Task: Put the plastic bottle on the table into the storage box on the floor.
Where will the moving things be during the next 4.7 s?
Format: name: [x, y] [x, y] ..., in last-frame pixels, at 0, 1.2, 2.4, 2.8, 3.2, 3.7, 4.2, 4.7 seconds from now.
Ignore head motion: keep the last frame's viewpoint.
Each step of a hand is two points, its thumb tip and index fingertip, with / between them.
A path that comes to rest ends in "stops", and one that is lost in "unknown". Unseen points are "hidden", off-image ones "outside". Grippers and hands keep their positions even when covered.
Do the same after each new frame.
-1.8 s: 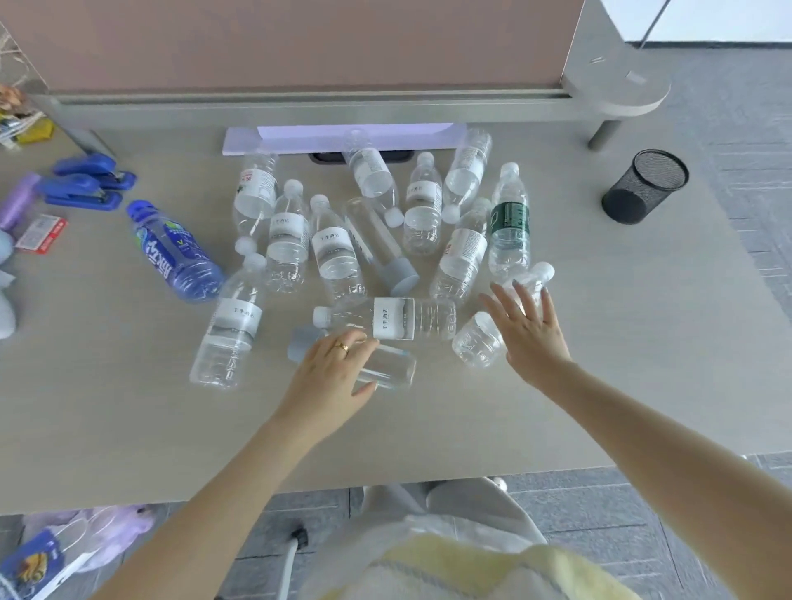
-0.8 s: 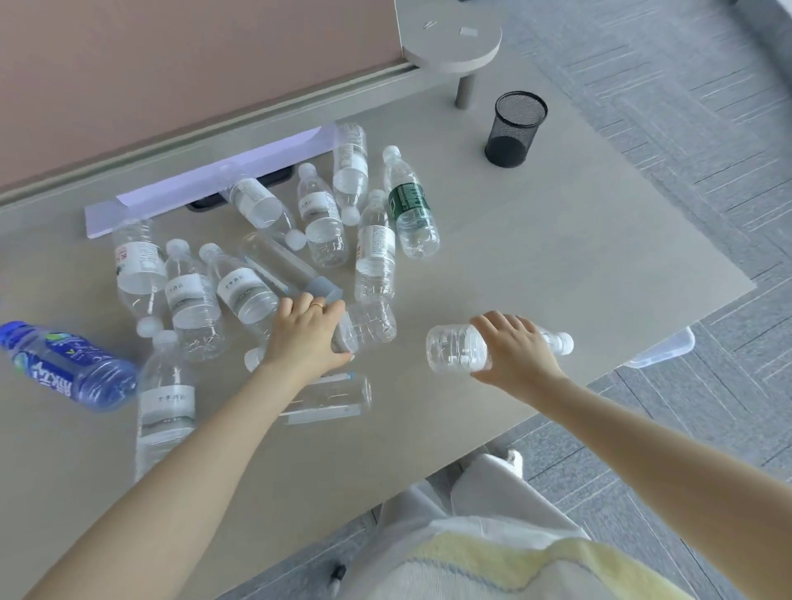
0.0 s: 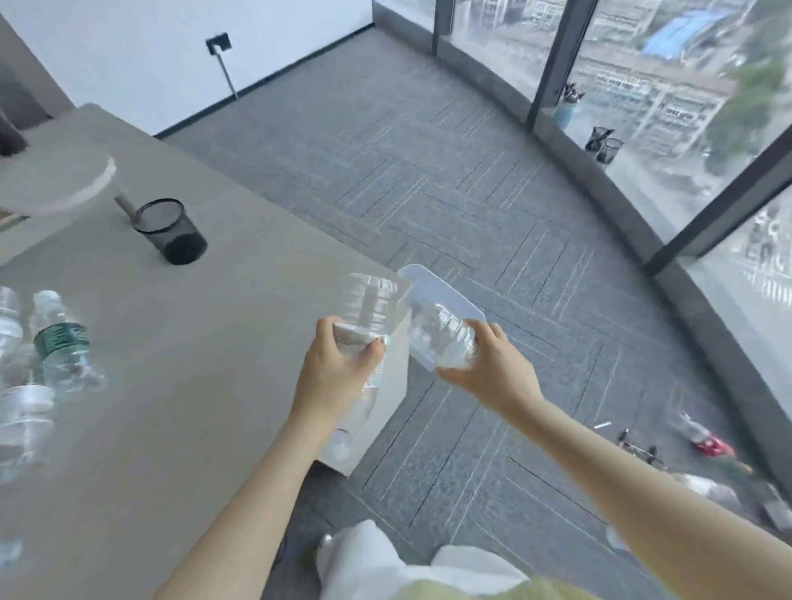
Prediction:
clear bottle with white and red label: [453, 343] [473, 251] [424, 246] [424, 246] hidden hidden hidden hidden
clear bottle with white label: [359, 353] [412, 314] [447, 329] stops
left hand: [379, 338]/[353, 325] [434, 249]/[415, 255] [425, 252]/[401, 266] [428, 248]/[412, 254] [407, 245]/[382, 241] [306, 458]/[268, 465] outside outside
right hand: [434, 366]/[460, 319] [465, 268]/[469, 248] [454, 265]/[457, 257] [453, 253]/[450, 246] [411, 241]/[391, 228] [315, 360]/[277, 347] [126, 583]/[73, 572] outside

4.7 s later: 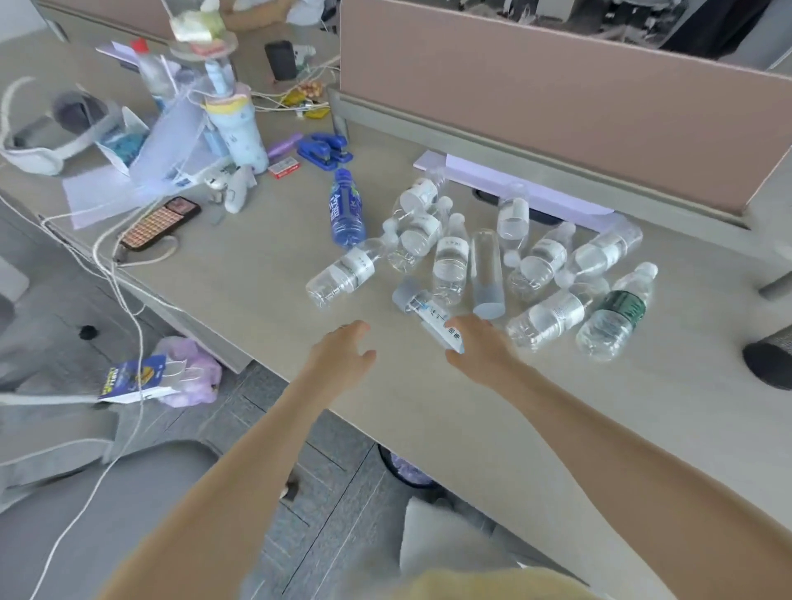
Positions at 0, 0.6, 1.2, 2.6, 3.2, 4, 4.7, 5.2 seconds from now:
clear cylindrical bottle with grey cap: [432, 318] [434, 317] [405, 354] outside outside outside outside outside
clear bottle with white label: [350, 270] [357, 260] [361, 269] outside outside outside outside outside
left hand: [371, 348]/[365, 324] [352, 287]/[350, 262] [369, 282]/[358, 244] outside outside outside outside outside
right hand: [446, 351]/[446, 321] [415, 330]/[444, 303] [402, 374]/[424, 354] outside outside outside outside outside

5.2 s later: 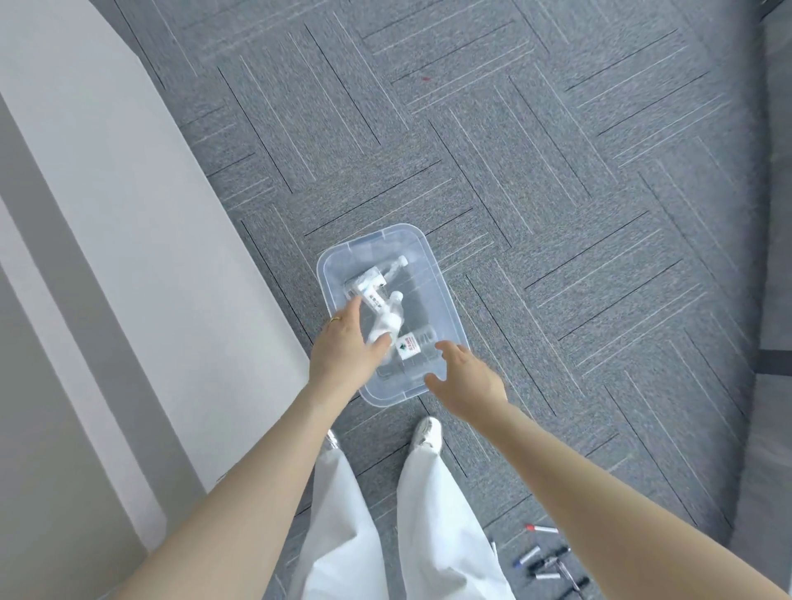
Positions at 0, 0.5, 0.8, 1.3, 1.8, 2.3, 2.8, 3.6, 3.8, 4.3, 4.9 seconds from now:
left hand: [389, 330]/[357, 291] [353, 375]/[341, 349] [135, 441]/[124, 380] unknown
right hand: [426, 369]/[436, 343] [409, 369]/[411, 340] [248, 399]/[247, 345] outside unknown

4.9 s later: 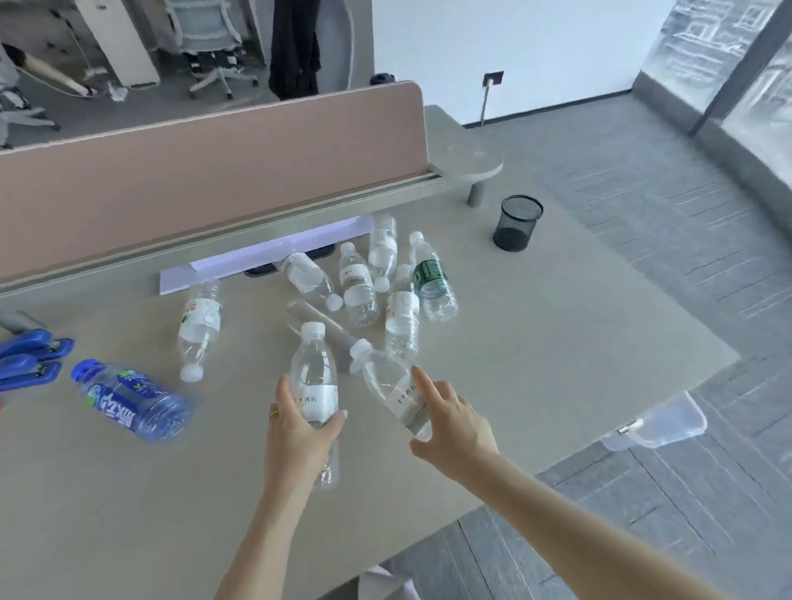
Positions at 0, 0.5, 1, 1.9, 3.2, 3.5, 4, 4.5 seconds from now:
clear bottle with white label: [316, 402] [588, 438] [789, 427] outside [760, 306] [765, 305] [783, 307] [783, 307]
clear bottle with white label: [403, 397] [699, 458] outside outside outside stops
left hand: [344, 409]/[286, 372] [634, 461]/[564, 388] outside/[772, 371] outside [786, 312]/[739, 288] [791, 311]/[741, 287] outside/[755, 273] [774, 302]/[743, 293]
right hand: [415, 432]/[413, 362] [681, 492]/[709, 412] outside outside [790, 332]/[782, 315] outside/[787, 336] outside outside/[783, 318]

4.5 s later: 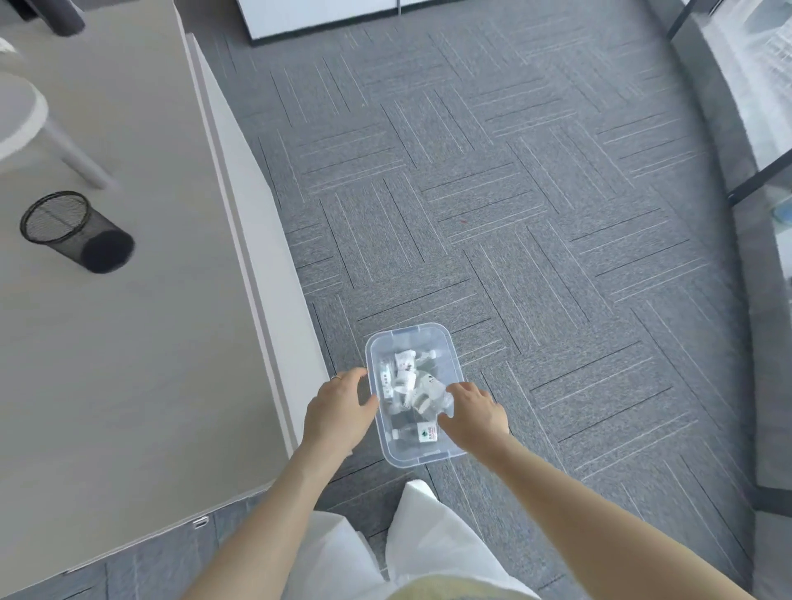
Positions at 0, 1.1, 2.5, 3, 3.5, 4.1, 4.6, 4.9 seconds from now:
left hand: [373, 388]/[363, 362] [28, 539]/[26, 503] outside outside outside outside outside outside
right hand: [440, 406]/[447, 385] [107, 480]/[95, 441] outside outside outside outside outside outside

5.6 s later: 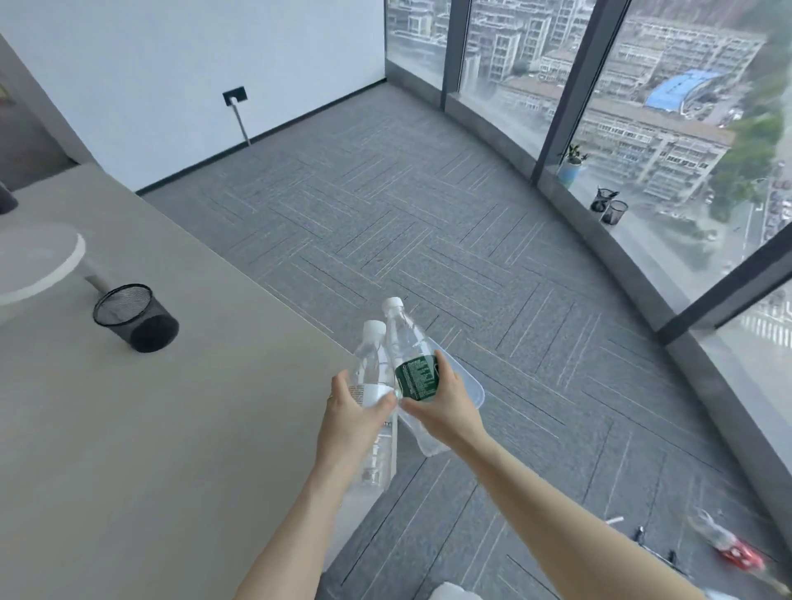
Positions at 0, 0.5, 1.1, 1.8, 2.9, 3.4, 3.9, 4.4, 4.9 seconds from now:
clear bottle with white and red label: [374, 398] [394, 383] [387, 385] [388, 408] [424, 419] [424, 419] [424, 419] hidden hidden
clear bottle with green label: [416, 375] [457, 378] [453, 378] [431, 396] [431, 396] [431, 396] [431, 396] hidden hidden
left hand: [391, 387]/[349, 366] [419, 344]/[387, 330] [416, 317]/[381, 309] [424, 319]/[394, 323] [434, 304]/[400, 299] [419, 315]/[390, 314] [332, 357]/[302, 363] [156, 515]/[117, 526] outside
right hand: [398, 400]/[425, 356] [442, 369]/[473, 339] [445, 347]/[464, 328] [455, 334]/[457, 330] [469, 321]/[465, 318] [458, 322]/[453, 318] [399, 329]/[387, 325] [267, 413]/[255, 403] outside

